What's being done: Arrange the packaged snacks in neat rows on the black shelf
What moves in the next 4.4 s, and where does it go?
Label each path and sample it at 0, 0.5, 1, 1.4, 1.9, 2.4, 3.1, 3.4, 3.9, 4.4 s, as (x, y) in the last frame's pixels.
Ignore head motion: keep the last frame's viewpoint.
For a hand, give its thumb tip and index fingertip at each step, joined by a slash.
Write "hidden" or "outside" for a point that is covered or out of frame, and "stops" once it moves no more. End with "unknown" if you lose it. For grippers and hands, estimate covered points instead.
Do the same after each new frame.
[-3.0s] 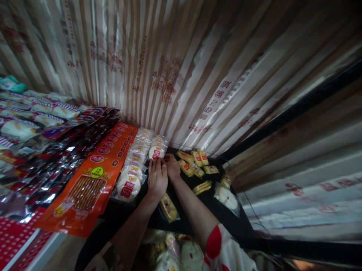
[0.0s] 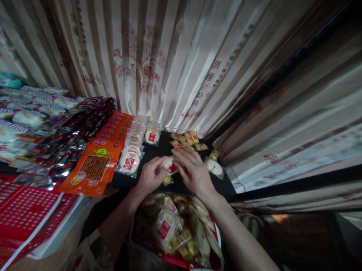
white rice cracker packet with red label: (169, 166) (163, 153) (154, 144) (153, 140) stops
white rice cracker packet with red label: (165, 227) (165, 227) (165, 227) (165, 227) (165, 227) (165, 227) (165, 227) (165, 227) (165, 228) (166, 241)
small yellow cracker packet: (167, 180) (167, 180) (167, 180) (167, 180) (167, 180) (167, 180) (174, 170) (181, 175) stops
left hand: (165, 167)/(170, 159) (160, 156)/(157, 142) (160, 157)/(159, 144) (159, 156)/(158, 145) (156, 157)/(157, 146) (155, 156)/(157, 147) (161, 171)/(168, 166) (162, 205)/(171, 201) (156, 214)/(164, 204) (159, 242)/(170, 236)
right hand: (177, 162)/(169, 152) (171, 150)/(169, 148) (161, 146)/(162, 148) (159, 145)/(158, 147) (159, 145)/(159, 147) (162, 147)/(162, 146) (177, 175)/(173, 169) (185, 205)/(177, 199) (183, 228)/(174, 223) (173, 234)/(165, 225)

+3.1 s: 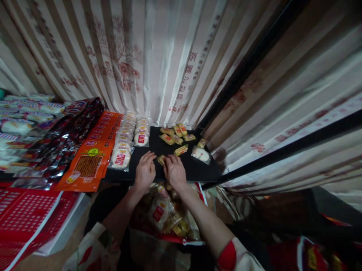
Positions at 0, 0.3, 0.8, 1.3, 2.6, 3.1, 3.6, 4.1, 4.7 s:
white rice cracker packet with red label: (159, 212) (159, 212) (159, 211) (158, 219) (147, 152) (144, 145) (143, 143) stops
small yellow cracker packet: (163, 160) (170, 164) stops
left hand: (150, 163)/(157, 157) (153, 192)/(161, 188) (149, 201)/(156, 191) (148, 220)/(159, 215) (141, 171)/(147, 159) (142, 165)/(144, 153) (144, 166)/(147, 154) (145, 165)/(147, 153) (153, 194)/(159, 195)
right hand: (165, 165)/(162, 160) (172, 188)/(165, 185) (172, 208)/(164, 205) (163, 214)/(156, 208) (152, 153)/(153, 152) (149, 146)/(149, 145) (148, 144)/(150, 144) (148, 150)/(150, 145) (167, 208)/(163, 199)

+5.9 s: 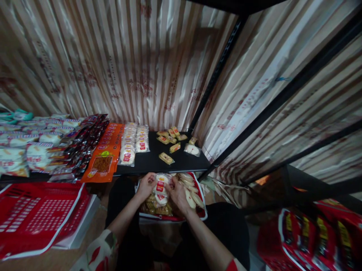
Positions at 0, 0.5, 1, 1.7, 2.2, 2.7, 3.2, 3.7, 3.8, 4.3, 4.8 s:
white rice cracker packet with red label: (161, 184) (153, 166) (146, 150) (143, 149) stops
white rice cracker packet with red label: (162, 198) (162, 198) (162, 198) (162, 198) (162, 198) (160, 196) (162, 196) (161, 195) (161, 195) (157, 193) (155, 168)
left hand: (156, 181)/(157, 177) (149, 174)/(149, 162) (148, 166)/(150, 156) (146, 164)/(148, 156) (146, 164)/(151, 159) (157, 192)/(161, 186) (156, 192)/(160, 185) (159, 200)/(165, 191) (159, 200)/(165, 191) (150, 184)/(153, 181) (145, 175)/(150, 170)
right hand: (166, 184)/(166, 181) (158, 166)/(158, 167) (151, 151)/(150, 151) (148, 148)/(149, 146) (153, 151)/(153, 149) (165, 185)/(162, 184) (175, 191)/(170, 189) (166, 188)/(161, 186) (167, 187)/(161, 186) (161, 189)/(159, 188) (158, 167)/(158, 167)

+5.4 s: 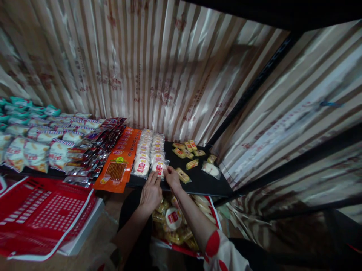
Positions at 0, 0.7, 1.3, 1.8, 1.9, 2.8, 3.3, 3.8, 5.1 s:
white rice cracker packet with red label: (173, 218) (173, 218) (173, 218) (175, 221) (176, 221) (177, 224) (174, 208) (161, 177) (158, 167)
left hand: (157, 186)/(161, 176) (157, 184)/(160, 173) (164, 195)/(170, 190) (171, 224)/(176, 211) (171, 224)/(176, 211) (170, 216)/(173, 218) (167, 200)/(167, 202) (156, 186)/(159, 178) (153, 185)/(156, 174)
right hand: (164, 170)/(163, 169) (163, 167)/(164, 163) (177, 202)/(171, 197) (180, 220)/(178, 213) (180, 221)/(177, 215) (185, 216)/(179, 210) (179, 207)/(177, 201) (164, 178)/(164, 174) (159, 174)/(160, 163)

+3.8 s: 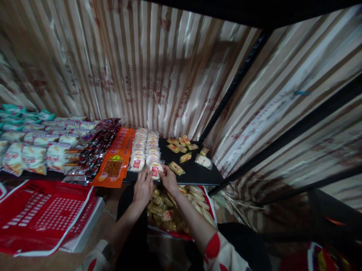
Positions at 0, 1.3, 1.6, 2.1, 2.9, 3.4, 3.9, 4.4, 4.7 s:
white rice cracker packet with red label: (156, 170) (153, 161) (153, 160) stops
white rice cracker packet with red label: hidden hidden hidden hidden hidden hidden (199, 215) (191, 201) (166, 196)
left hand: (151, 178)/(154, 171) (149, 178)/(152, 169) (149, 178)/(152, 166) (152, 178)/(155, 168) (158, 175)/(158, 165) (157, 174)/(155, 165) (159, 175)/(157, 165) (163, 184)/(166, 179) (163, 188)/(164, 187)
right hand: (159, 172)/(159, 168) (154, 168)/(155, 158) (154, 166)/(155, 156) (158, 169)/(159, 159) (185, 201)/(180, 197) (201, 212)/(196, 204) (212, 224)/(208, 216) (201, 199)/(196, 194) (171, 188)/(169, 184)

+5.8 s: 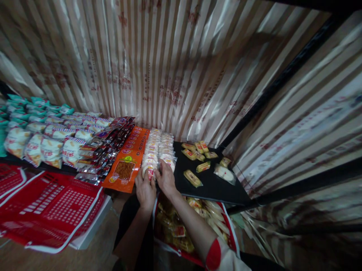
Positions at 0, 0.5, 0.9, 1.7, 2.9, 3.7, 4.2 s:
white rice cracker packet with red label: hidden hidden hidden hidden (183, 200) (167, 173) (167, 171)
left hand: (152, 176)/(149, 169) (152, 173)/(150, 165) (153, 172)/(151, 165) (174, 199)/(179, 199) (179, 201)/(176, 203) (167, 185)/(171, 177) (165, 182)/(169, 177)
right hand: (158, 170)/(158, 160) (164, 171)/(165, 161) (164, 170)/(165, 160) (203, 231)/(201, 220) (191, 197)/(189, 190) (172, 172)/(174, 166) (171, 175)/(170, 168)

